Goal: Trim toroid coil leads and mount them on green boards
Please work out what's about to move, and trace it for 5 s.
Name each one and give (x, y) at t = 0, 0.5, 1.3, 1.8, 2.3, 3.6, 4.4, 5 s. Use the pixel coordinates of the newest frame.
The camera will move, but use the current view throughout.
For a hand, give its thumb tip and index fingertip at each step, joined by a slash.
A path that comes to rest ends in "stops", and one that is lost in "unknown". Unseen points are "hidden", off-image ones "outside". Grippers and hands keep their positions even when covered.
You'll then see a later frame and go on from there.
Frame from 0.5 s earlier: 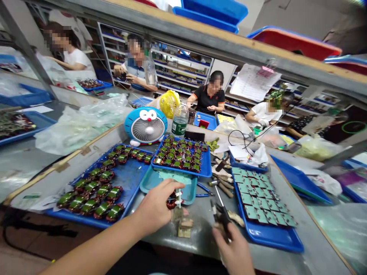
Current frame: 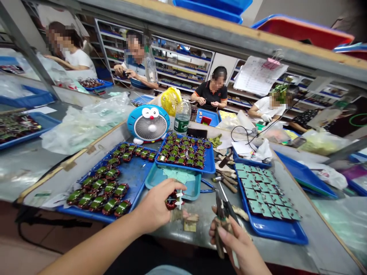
copper toroid coil with green board: (174, 200) (171, 197) (175, 184) (175, 184) (174, 191) (168, 222) (171, 217) (179, 211)
small black-handled mallet: (229, 206) (229, 206) (218, 197) (230, 196) (230, 205) stops
flat-nose pliers with white tape: (222, 222) (211, 219) (208, 219) (208, 219) hidden (192, 239) (196, 234) (200, 225)
left hand: (189, 214)/(186, 190) (181, 203)/(181, 192) (185, 194)/(182, 181) (189, 196)/(182, 180) (184, 197)/(183, 186) (177, 239)/(178, 222) (181, 229)/(180, 215) (191, 222)/(186, 213)
right hand: (220, 229)/(214, 213) (207, 227)/(208, 211) (223, 208)/(218, 209) (226, 204)/(223, 203) unknown

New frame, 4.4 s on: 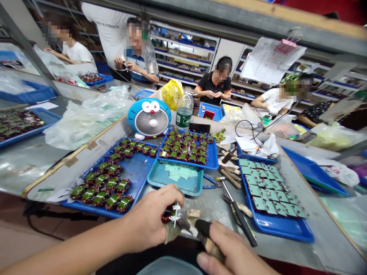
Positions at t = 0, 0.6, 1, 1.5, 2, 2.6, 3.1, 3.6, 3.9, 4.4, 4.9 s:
copper toroid coil with green board: (171, 215) (180, 209) (175, 204) (181, 213) (179, 207) (186, 222) (186, 214) (191, 209) (185, 200) (193, 205) (188, 202)
flat-nose pliers with white tape: (198, 233) (202, 223) (203, 213) (208, 216) (210, 215) (214, 226) (215, 220) (219, 217) (225, 205) (216, 203) (216, 213)
left hand: (182, 227)/(181, 213) (193, 221)/(187, 211) (187, 216)/(185, 203) (194, 225)/(190, 212) (191, 213)/(188, 207) (199, 232)/(195, 223) (202, 225)/(198, 219) (209, 210)/(199, 210) (201, 208)/(192, 196) (195, 214)/(188, 182) (202, 218)/(185, 194)
right hand: (200, 263)/(196, 245) (202, 242)/(202, 238) (216, 226)/(215, 232) (227, 229)/(222, 231) (212, 229)/(216, 231) (231, 234)/(225, 237) (231, 233)/(226, 233) (230, 227)/(225, 226) (213, 212)/(214, 212) (206, 207)/(204, 190) (208, 211)/(205, 203)

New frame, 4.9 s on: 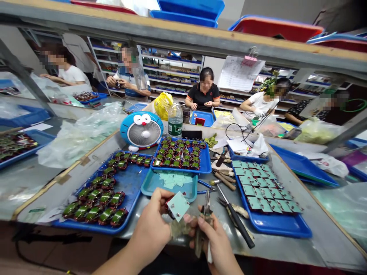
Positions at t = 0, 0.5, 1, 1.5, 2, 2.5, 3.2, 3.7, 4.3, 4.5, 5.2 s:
copper toroid coil with green board: (177, 207) (168, 207) (169, 224) (176, 233) (175, 226) (172, 216) (171, 206) (181, 230) (171, 223) (167, 221) (159, 205)
flat-nose pliers with white tape: (206, 216) (203, 221) (195, 233) (205, 241) (203, 231) (201, 226) (208, 214) (205, 218) (198, 207) (195, 214) (197, 208)
left hand: (191, 221)/(175, 200) (183, 216)/(168, 189) (185, 239)/(181, 217) (186, 247)/(183, 238) (187, 238)/(181, 228) (183, 220)/(183, 213) (185, 216)/(176, 185) (189, 231)/(187, 230) (183, 227)/(180, 223) (179, 223)/(175, 220) (171, 210)/(166, 187)
right hand: (199, 215)/(199, 209) (194, 230)/(194, 221) (200, 250)/(198, 248) (216, 253)/(213, 257) (214, 245)/(211, 247) (212, 241)/(209, 240) (208, 220)/(204, 219) (217, 223)/(212, 222) (213, 213)/(210, 215) (210, 220)/(203, 222) (182, 219)/(185, 198)

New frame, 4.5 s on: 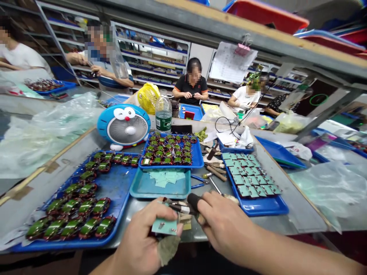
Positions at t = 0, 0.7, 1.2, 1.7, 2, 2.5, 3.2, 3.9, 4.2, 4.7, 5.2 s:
copper toroid coil with green board: (165, 227) (153, 211) (169, 208) (169, 222) (174, 232) (164, 235) (156, 208) (158, 205) (153, 207) (159, 203) (154, 203)
flat-nose pliers with white tape: (192, 212) (193, 207) (194, 200) (195, 210) (197, 217) (195, 218) (207, 210) (201, 214) (202, 218) stops
needle-nose pliers with beige wrapped handles: (231, 199) (231, 199) (231, 199) (231, 199) (231, 199) (231, 199) (231, 199) (231, 199) (231, 199) (231, 199) (219, 194)
left hand: (177, 226)/(173, 224) (169, 215)/(160, 189) (170, 222)/(173, 204) (183, 228)/(176, 212) (186, 232)/(185, 231) (178, 234)/(176, 234) (165, 234)/(159, 183) (154, 192)/(167, 192) (156, 190)/(164, 194) (156, 185)/(170, 186) (150, 186)/(165, 188)
right hand: (208, 216)/(201, 219) (180, 221)/(181, 198) (186, 213)/(186, 191) (206, 220)/(197, 217) (214, 219)/(208, 224) (215, 224)/(207, 229) (203, 217)/(207, 224) (203, 214)/(205, 210) (219, 197)/(220, 196) (229, 204)/(222, 197) (228, 196)/(228, 196)

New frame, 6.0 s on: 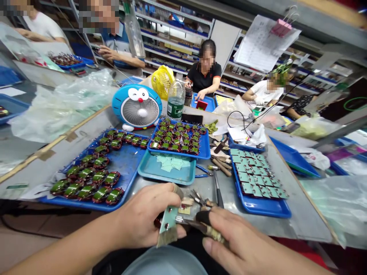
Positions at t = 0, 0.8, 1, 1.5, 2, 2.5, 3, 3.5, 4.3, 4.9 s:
copper toroid coil with green board: (167, 220) (159, 229) (159, 230) (159, 231) (162, 234) (159, 234) (162, 232) (162, 209) (173, 221) (171, 213)
needle-nose pliers with beige wrapped handles: (208, 230) (194, 237) (194, 236) (193, 234) (199, 240) (197, 239) (199, 238) (196, 215) (199, 225) (196, 218)
left hand: (183, 231)/(181, 213) (179, 237)/(176, 217) (179, 239)/(174, 219) (178, 238)/(176, 221) (178, 236)/(176, 224) (177, 238)/(174, 227) (181, 238)/(176, 221) (180, 230)/(172, 201) (190, 238)/(181, 214) (189, 232)/(180, 205)
right hand: (209, 243)/(198, 236) (204, 249)/(201, 248) (203, 248)/(200, 246) (206, 246)/(204, 246) (209, 250)/(207, 251) (208, 252)/(206, 252) (206, 249)/(204, 249) (206, 220)/(193, 201) (201, 224)/(193, 211) (198, 220)/(191, 203)

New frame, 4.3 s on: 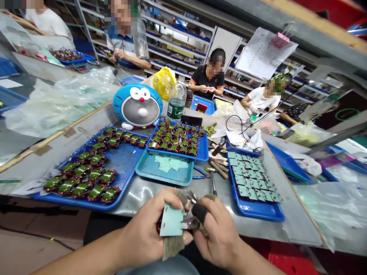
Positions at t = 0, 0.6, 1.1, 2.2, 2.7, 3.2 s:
copper toroid coil with green board: (171, 221) (169, 213) (170, 212) (171, 187) (169, 190) (180, 192)
needle-nose pliers with beige wrapped handles: (197, 225) (195, 218) (196, 216) (230, 192) stops
left hand: (187, 238)/(180, 214) (186, 232)/(179, 205) (188, 228)/(181, 203) (183, 195)/(173, 168) (163, 167)/(187, 173) (165, 182)/(174, 168)
right hand: (198, 226)/(191, 212) (196, 221)/(189, 204) (194, 218)/(188, 207) (198, 210)/(198, 195) (183, 218)/(198, 184) (179, 206)/(198, 174)

